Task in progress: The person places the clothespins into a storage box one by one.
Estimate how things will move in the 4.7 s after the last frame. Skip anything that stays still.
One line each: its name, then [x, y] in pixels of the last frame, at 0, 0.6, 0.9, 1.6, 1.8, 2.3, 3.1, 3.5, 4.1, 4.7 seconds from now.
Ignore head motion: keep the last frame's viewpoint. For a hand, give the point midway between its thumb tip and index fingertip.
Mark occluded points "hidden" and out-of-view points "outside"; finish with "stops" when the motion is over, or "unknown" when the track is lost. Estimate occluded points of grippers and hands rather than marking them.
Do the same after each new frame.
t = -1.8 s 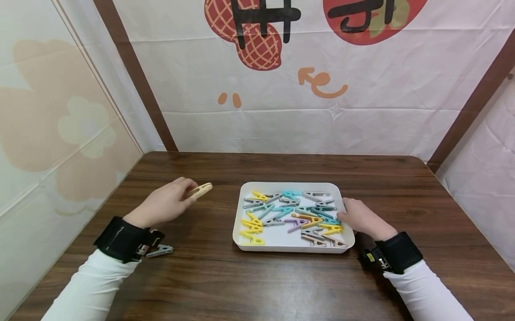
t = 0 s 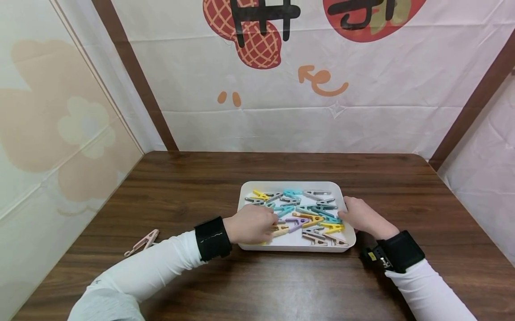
pink clothespin: [146, 242] [146, 242] [146, 242] [146, 242] [146, 242] [146, 242] [148, 240] [148, 240] [154, 218] [225, 196]
left hand: [261, 231] [259, 229] [258, 228] [229, 210] [206, 200] [155, 209] [138, 242] [136, 244] [146, 223] [213, 200]

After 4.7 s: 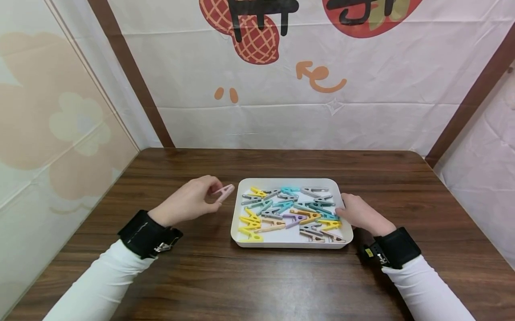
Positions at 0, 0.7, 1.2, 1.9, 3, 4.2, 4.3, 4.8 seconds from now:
pink clothespin: [223, 193] [278, 228] [281, 236] [280, 237] [274, 236] stops
pale blue-gray clothespin: hidden hidden hidden hidden hidden [159, 247] [159, 247] [168, 234]
left hand: [210, 198] [263, 230] [266, 237] [264, 238] [246, 222] [146, 246] [144, 246] [154, 237]

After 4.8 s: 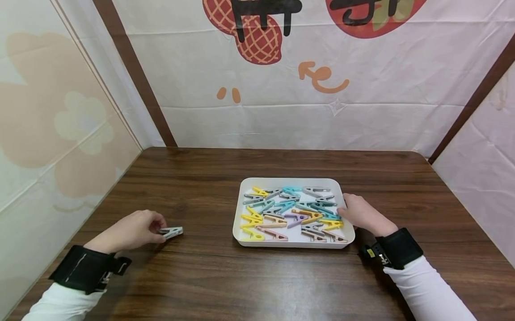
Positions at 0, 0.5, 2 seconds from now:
pale blue-gray clothespin: [171, 233] [217, 207] [299, 237]
left hand: [157, 235] [200, 210] [282, 238]

